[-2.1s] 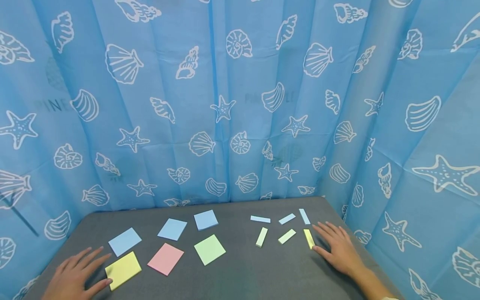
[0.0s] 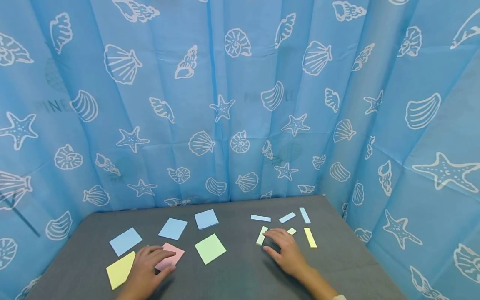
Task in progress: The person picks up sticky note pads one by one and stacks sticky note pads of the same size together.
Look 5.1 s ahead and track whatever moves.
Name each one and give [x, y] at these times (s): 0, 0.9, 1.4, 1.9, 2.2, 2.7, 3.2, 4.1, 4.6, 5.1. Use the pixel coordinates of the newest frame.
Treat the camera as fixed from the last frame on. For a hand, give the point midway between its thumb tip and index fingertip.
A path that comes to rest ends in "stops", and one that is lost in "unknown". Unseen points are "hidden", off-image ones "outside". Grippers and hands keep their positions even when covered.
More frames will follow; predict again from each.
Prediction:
left hand: [179, 261] [201, 260] [206, 260] [208, 257] [210, 253] [215, 249] [216, 244] stops
right hand: [268, 242] [237, 245] [224, 251] [222, 254] [225, 254] [229, 253] [228, 249] stops

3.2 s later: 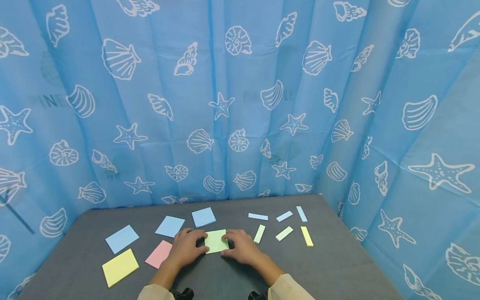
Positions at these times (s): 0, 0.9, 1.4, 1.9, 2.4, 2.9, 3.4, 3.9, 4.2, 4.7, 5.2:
blue square sticky note pad: [203, 217] [203, 217] [203, 217] [203, 217] [203, 217] [203, 217] [203, 217] [203, 220] [202, 221] [199, 224] [197, 226]

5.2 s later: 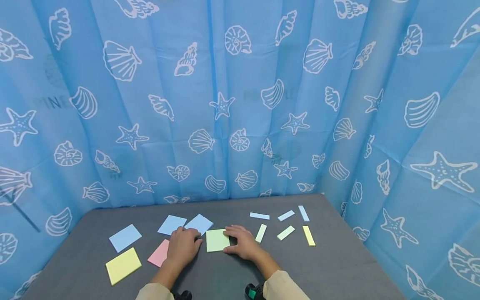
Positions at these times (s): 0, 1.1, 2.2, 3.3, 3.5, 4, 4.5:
left hand: [205, 238] [206, 229] [205, 229] [197, 227] [197, 225] [195, 220] [190, 219]

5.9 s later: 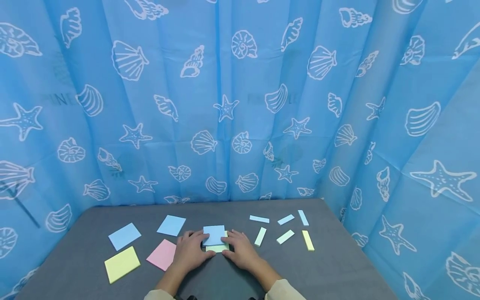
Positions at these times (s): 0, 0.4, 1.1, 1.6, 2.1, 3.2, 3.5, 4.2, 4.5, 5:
left hand: [216, 243] [217, 247] [214, 245] [214, 244] [215, 244] [208, 244] [196, 245] [178, 255] stops

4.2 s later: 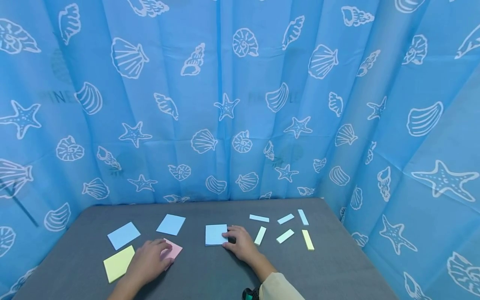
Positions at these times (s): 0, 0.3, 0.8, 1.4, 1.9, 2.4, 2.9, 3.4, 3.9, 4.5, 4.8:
pink square sticky note pad: [166, 253] [166, 253] [167, 253] [167, 253] [167, 253] [165, 253] [167, 251] [168, 252] [177, 243] [190, 233] [200, 234]
left hand: [178, 255] [178, 258] [177, 256] [174, 253] [176, 255] [167, 256] [165, 255] [162, 251] [170, 235] [182, 227] [190, 225]

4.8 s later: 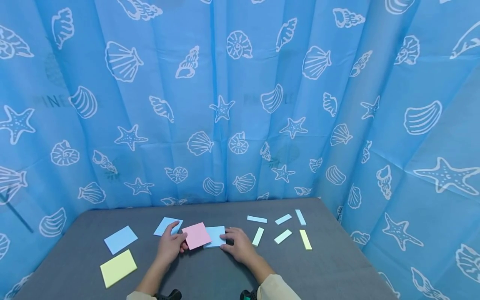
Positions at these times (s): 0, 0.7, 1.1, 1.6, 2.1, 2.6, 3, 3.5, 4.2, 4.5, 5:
pink square sticky note pad: [197, 236] [206, 236] [210, 235] [214, 235] stops
left hand: [187, 227] [207, 240] [210, 241] [213, 242] [212, 244] [212, 246] [211, 246] [210, 243] [190, 231] [184, 230] [181, 230]

